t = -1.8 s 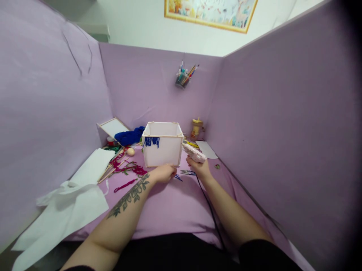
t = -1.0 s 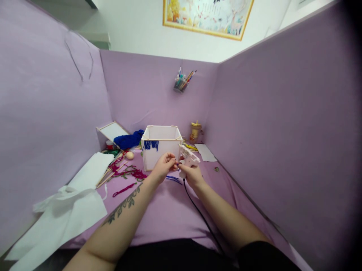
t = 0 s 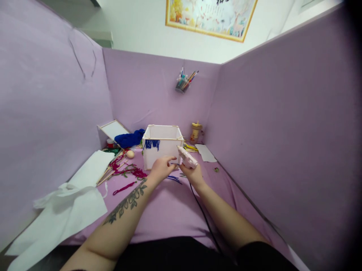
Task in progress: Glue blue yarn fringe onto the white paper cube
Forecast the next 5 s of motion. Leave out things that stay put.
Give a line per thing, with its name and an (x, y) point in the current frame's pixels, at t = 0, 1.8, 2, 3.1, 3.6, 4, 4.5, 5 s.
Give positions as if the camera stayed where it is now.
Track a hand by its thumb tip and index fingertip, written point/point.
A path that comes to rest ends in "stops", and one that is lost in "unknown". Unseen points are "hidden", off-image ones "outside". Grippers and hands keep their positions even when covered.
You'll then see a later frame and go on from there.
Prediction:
white patterned hot glue gun: (188, 158) (192, 156) (192, 155) (191, 156) (192, 156) (193, 154) (186, 161) (183, 164)
short blue yarn strand: (176, 165) (179, 166) (179, 166) (180, 166) (181, 165) (174, 158) (169, 156) (168, 157)
left hand: (175, 164)/(176, 159) (180, 166)/(178, 168) (181, 165)/(178, 168) (182, 163)/(182, 162) (181, 168)/(182, 169) (173, 160)/(174, 163) (166, 157)/(168, 160) (166, 159)/(167, 161)
right hand: (181, 165)/(181, 155) (182, 161)/(185, 157) (180, 163)/(182, 160) (182, 162)/(184, 159) (183, 162)/(185, 160) (186, 160)/(186, 154) (183, 168)/(179, 159) (181, 168)/(181, 168)

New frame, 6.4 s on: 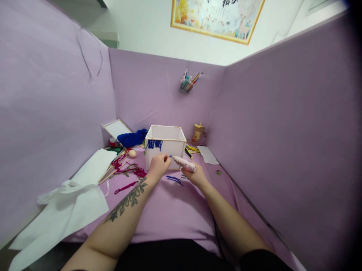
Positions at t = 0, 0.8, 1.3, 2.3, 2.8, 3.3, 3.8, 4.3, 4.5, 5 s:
white patterned hot glue gun: (185, 164) (208, 155) (206, 155) (204, 156) (204, 155) (180, 152) (175, 150) stops
short blue yarn strand: (170, 157) (172, 158) (167, 145) (163, 143) stops
left hand: (168, 158)/(169, 161) (170, 159)/(172, 161) (169, 146)/(170, 149) (165, 144)/(165, 146) (165, 143)/(165, 145) (164, 144)/(165, 146) (164, 143)/(165, 146) (164, 143)/(164, 147) (164, 146)/(165, 149) (160, 151)/(160, 151)
right hand: (183, 169)/(182, 168) (198, 157)/(200, 156) (195, 158)/(197, 157) (194, 160)/(195, 158) (194, 160)/(195, 158) (180, 156)/(179, 157) (177, 153)/(176, 155) stops

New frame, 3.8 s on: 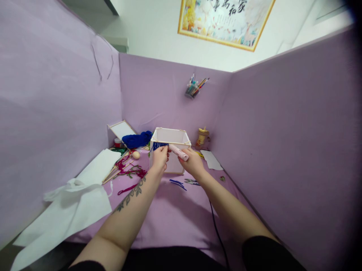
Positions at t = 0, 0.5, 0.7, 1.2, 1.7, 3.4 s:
left hand: (169, 145)/(169, 149) (169, 146)/(169, 149) (169, 149)/(169, 151) (165, 154)/(165, 154) (155, 152)/(150, 151) (170, 161)/(167, 163)

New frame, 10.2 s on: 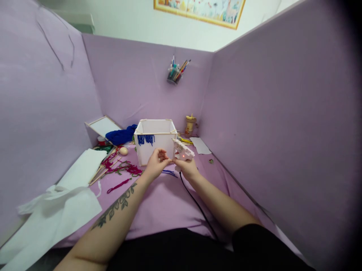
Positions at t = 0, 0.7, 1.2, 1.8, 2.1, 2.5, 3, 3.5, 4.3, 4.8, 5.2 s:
white patterned hot glue gun: (183, 151) (180, 154) (189, 149) (190, 149) (190, 149) (189, 151) (180, 155) (180, 154) (182, 154) (181, 153) (184, 152)
short blue yarn strand: hidden hidden (168, 173) (172, 174) (172, 174) (171, 169) (171, 165) (172, 167) (171, 168) (171, 169) (172, 164)
left hand: (172, 160)/(165, 153) (172, 161)/(164, 155) (166, 162)/(165, 159) (168, 170)/(170, 173) (170, 170)/(170, 173) (168, 165)/(169, 169) (171, 164)/(168, 162) (173, 164)/(165, 161) (173, 164)/(165, 160) (175, 163)/(172, 163) (173, 165)/(174, 168)
right hand: (173, 159)/(177, 154) (173, 162)/(172, 153) (180, 156)/(181, 151) (182, 155)/(183, 151) (182, 155)/(183, 152) (180, 156)/(182, 153) (172, 163)/(173, 158) (172, 163)/(173, 157) (172, 162)/(175, 155) (173, 161)/(175, 157) (175, 160)/(177, 156)

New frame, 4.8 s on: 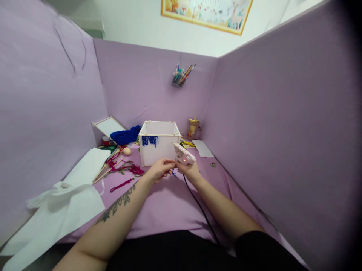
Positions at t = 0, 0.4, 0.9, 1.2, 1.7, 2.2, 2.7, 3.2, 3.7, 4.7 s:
white patterned hot glue gun: (184, 155) (187, 154) (181, 159) (179, 161) (179, 160) (179, 160) (180, 160) (197, 151) (199, 150) (196, 151)
short blue yarn strand: (174, 170) (175, 165) (164, 155) (164, 154) (164, 154) (164, 154) (164, 154) (165, 156) (167, 140) (159, 139)
left hand: (177, 165)/(175, 164) (176, 167)/(176, 169) (162, 157)/(163, 158) (162, 157)/(163, 159) (162, 157)/(163, 159) (162, 156)/(163, 159) (163, 155)/(163, 159) (165, 156)/(166, 161) (167, 140)/(169, 143) (160, 139)/(161, 141)
right hand: (176, 162)/(178, 159) (178, 162)/(179, 158) (175, 165)/(174, 160) (174, 167)/(171, 158) (174, 167)/(171, 159) (174, 167)/(171, 159) (174, 167)/(172, 158) (187, 154)/(190, 155) (189, 153)/(192, 153) (187, 155)/(189, 155)

